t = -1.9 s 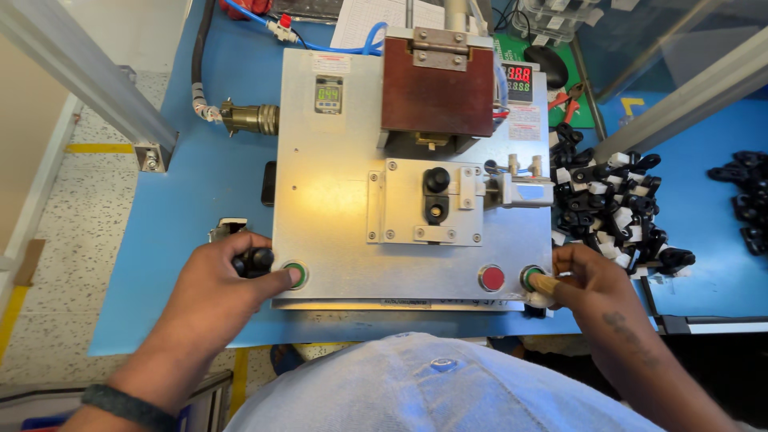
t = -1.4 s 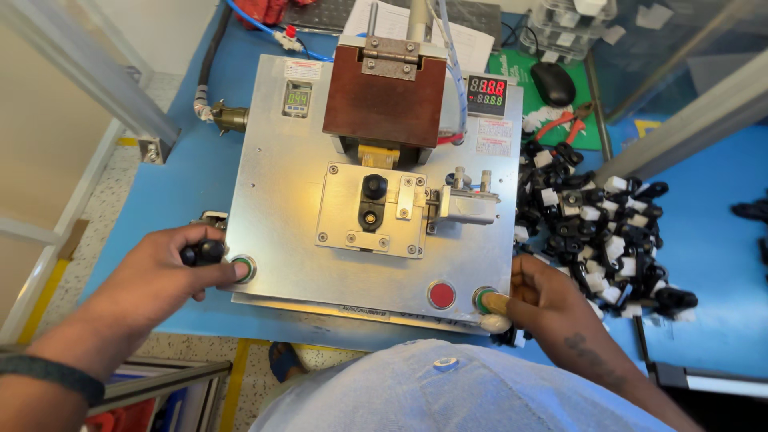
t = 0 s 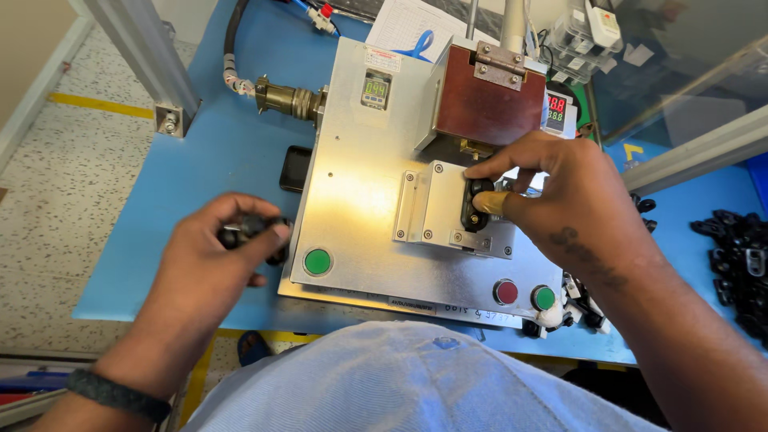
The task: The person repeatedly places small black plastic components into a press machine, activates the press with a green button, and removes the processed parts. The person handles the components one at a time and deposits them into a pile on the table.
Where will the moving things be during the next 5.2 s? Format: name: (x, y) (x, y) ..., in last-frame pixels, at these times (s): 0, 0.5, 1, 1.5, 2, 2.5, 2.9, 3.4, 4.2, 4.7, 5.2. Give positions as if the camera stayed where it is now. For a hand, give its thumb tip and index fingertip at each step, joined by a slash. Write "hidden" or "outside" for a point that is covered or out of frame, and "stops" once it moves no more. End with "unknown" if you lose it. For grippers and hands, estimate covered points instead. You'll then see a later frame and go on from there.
bunch of black plastic components: (246, 234) (280, 229) (279, 233) (237, 247) (236, 253) (261, 239) (275, 237) (287, 241) (300, 227) (470, 192) (296, 156)
black plastic component: (476, 204) (478, 206) (478, 206) (473, 203) (475, 203) (476, 203) (474, 203) (474, 203) (474, 203) (474, 210) (336, 179)
black plastic component: hidden hidden hidden hidden hidden hidden hidden hidden hidden (590, 203) (482, 204)
left hand: (288, 230)/(279, 218) (328, 255)/(302, 240) (331, 258)/(306, 245) (280, 246)/(270, 240) (280, 254)/(277, 244) (308, 245)/(297, 250) (322, 257)/(292, 249) (333, 262)/(303, 256) (340, 239)/(318, 227) (492, 211)/(477, 180) (347, 171)/(338, 152)
right hand: (480, 202)/(467, 168) (546, 271)/(587, 237) (541, 297)/(544, 287) (484, 206)/(478, 172) (483, 189)/(474, 170) (486, 187)/(479, 170) (508, 207)/(510, 189) (542, 297)/(539, 292) (572, 232)/(568, 215) (598, 211)/(602, 194) (496, 191)/(503, 181)

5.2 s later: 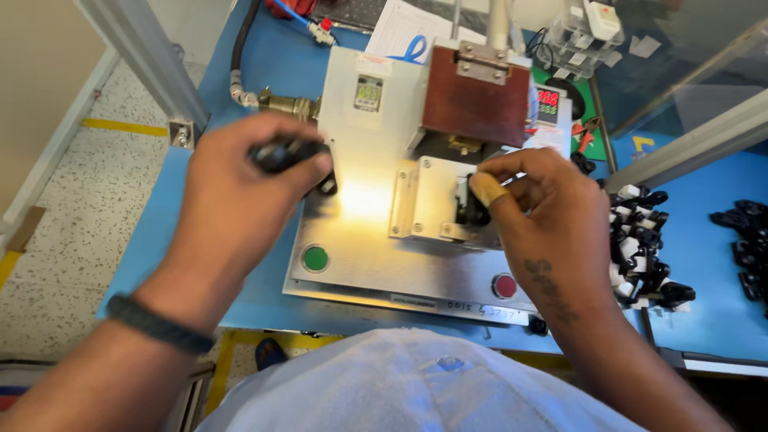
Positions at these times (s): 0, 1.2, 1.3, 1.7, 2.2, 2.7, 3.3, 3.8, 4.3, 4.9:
bunch of black plastic components: (282, 155) (294, 321) (294, 326) (191, 307) hidden hidden hidden hidden hidden hidden
black plastic component: (475, 200) (457, 202) (457, 202) (457, 202) (464, 205) (486, 211) (463, 202) (463, 202) (463, 202) (458, 188)
left hand: (331, 168)/(323, 150) (315, 327)/(307, 301) (316, 337)/(307, 311) (225, 315)/(198, 294) outside outside (310, 264)/(294, 254) (317, 261)/(317, 248) (340, 221)/(319, 195) (480, 204)/(465, 174)
right hand: (482, 183)/(489, 174) (539, 295)/(549, 291) (539, 294)/(548, 290) (537, 227)/(548, 179) (478, 188)/(480, 175) (493, 191)/(500, 183) (541, 251)/(557, 245) (536, 295)/(541, 295) (579, 224)/(571, 207) (609, 192)/(611, 171)

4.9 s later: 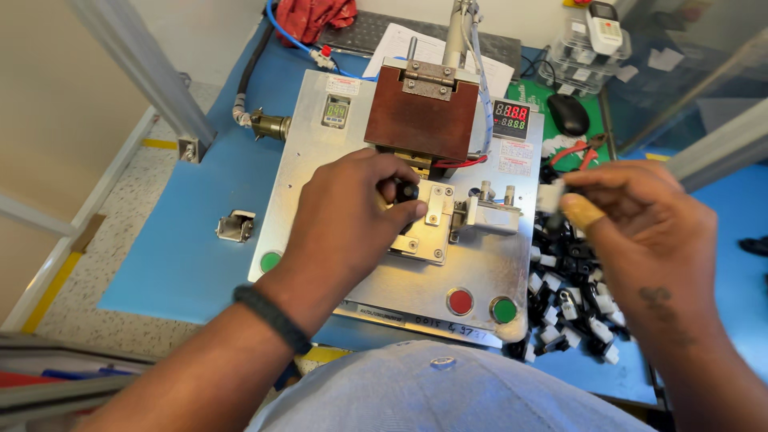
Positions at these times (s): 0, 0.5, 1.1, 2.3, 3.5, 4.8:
black plastic component: (403, 197) (224, 201) (240, 253) (239, 261) (246, 252) (285, 212)
black plastic component: (557, 202) (415, 212) (410, 208) (403, 209) (411, 211) (411, 211)
left hand: (421, 213)/(407, 183) (245, 188)/(234, 179) (276, 262)/(269, 262) (276, 282)/(269, 250) (279, 263)/(276, 253) (330, 230)/(314, 200)
right hand: (566, 207)/(569, 185) (399, 198)/(408, 180) (469, 266)/(504, 225) (400, 200)/(409, 180) (434, 220)/(444, 205) (557, 286)/(557, 261)

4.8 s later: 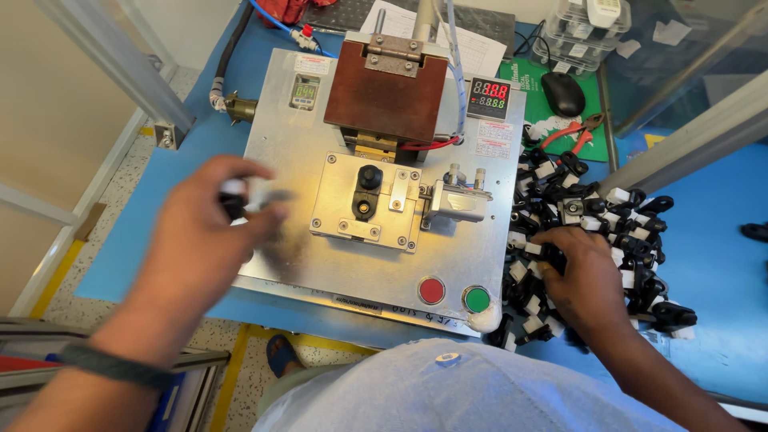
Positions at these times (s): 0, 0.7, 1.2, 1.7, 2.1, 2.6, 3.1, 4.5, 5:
black plastic component: (238, 199) (257, 125) (187, 236) (204, 228) (196, 236) (153, 249) (103, 240) (199, 231) (199, 233)
black plastic component: (366, 193) (308, 136) (219, 236) (223, 230) (215, 234) (182, 234) (143, 222) (222, 235) (220, 234)
black plastic component: (548, 253) (387, 194) (357, 192) (360, 193) (360, 193) (360, 193) (363, 195) (370, 198) (370, 198)
left hand: (285, 215)/(269, 185) (308, 134)/(291, 117) (226, 233)/(221, 228) (250, 247)/(242, 228) (249, 252)/(237, 235) (202, 231)/(201, 217) (159, 219)/(162, 211) (250, 256)/(237, 238) (255, 254)/(241, 242)
right hand: (539, 262)/(538, 236) (387, 186)/(390, 164) (348, 179)/(347, 159) (483, 277)/(513, 257) (484, 298)/(495, 287) (374, 195)/(379, 155) (357, 181)/(362, 163) (480, 309)/(496, 299) (486, 297)/(491, 292)

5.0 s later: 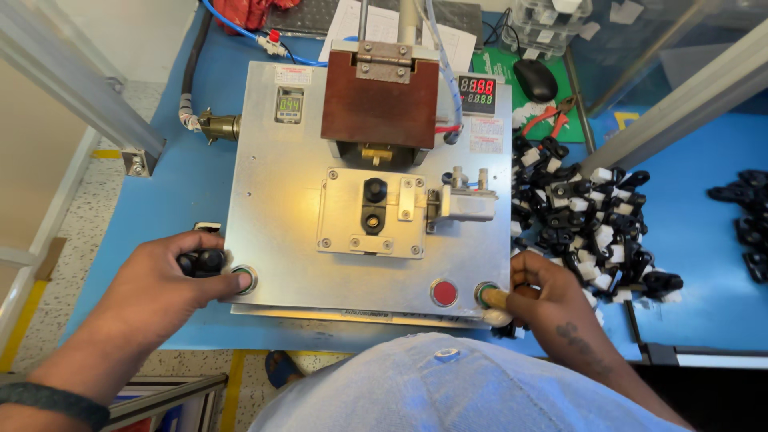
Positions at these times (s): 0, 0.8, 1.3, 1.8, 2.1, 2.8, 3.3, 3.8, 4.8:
black plastic component: (374, 206) (374, 206) (233, 189) hidden hidden hidden hidden hidden hidden
black plastic component: hidden (538, 217) (391, 209) (384, 204) (374, 206) (374, 206) (364, 203) (377, 206) (365, 212)
bunch of black plastic components: hidden (313, 194) (188, 181) (181, 273) (178, 271) (185, 273) (141, 284) (153, 273) (192, 267)
left hand: (253, 278)/(235, 265) (360, 212)/(339, 182) (237, 181)/(223, 173) (227, 282)/(222, 272) (230, 279)/(223, 272) (229, 278)/(224, 270) (180, 282)/(176, 268) (190, 267)/(193, 265) (236, 284)/(216, 275)
right hand: (491, 293)/(494, 286) (548, 232)/(542, 206) (366, 200)/(376, 183) (348, 198)/(348, 175) (468, 261)/(500, 234) (494, 277)/(504, 252) (366, 194)/(349, 172) (363, 189)/(369, 176) (478, 278)/(498, 264)

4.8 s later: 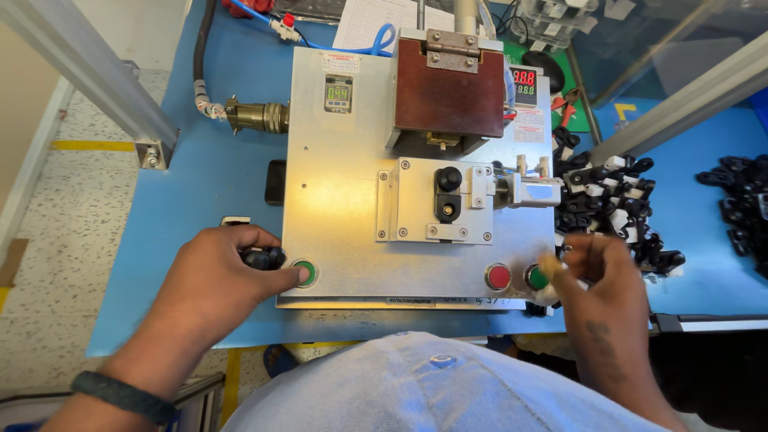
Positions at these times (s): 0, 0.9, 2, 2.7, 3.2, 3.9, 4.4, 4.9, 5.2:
black plastic component: (448, 194) (448, 194) (398, 155) hidden hidden hidden hidden hidden hidden
black plastic component: hidden hidden (455, 197) (439, 195) (439, 195) (433, 199) (441, 196) (453, 193) (453, 190)
bunch of black plastic components: (262, 257) (264, 260) (368, 139) (243, 250) (249, 256) hidden hidden hidden hidden
left hand: (309, 272)/(282, 264) (308, 270)/(284, 270) (394, 158)/(382, 143) (293, 264)/(273, 246) (297, 279)/(269, 262) outside unknown
right hand: (541, 257)/(557, 244) (526, 271)/(523, 260) (481, 189)/(479, 163) (461, 194)/(471, 158) (527, 278)/(531, 276) (446, 193)/(422, 157) (442, 186)/(439, 162) (456, 181)/(453, 162) (466, 183)/(463, 162)

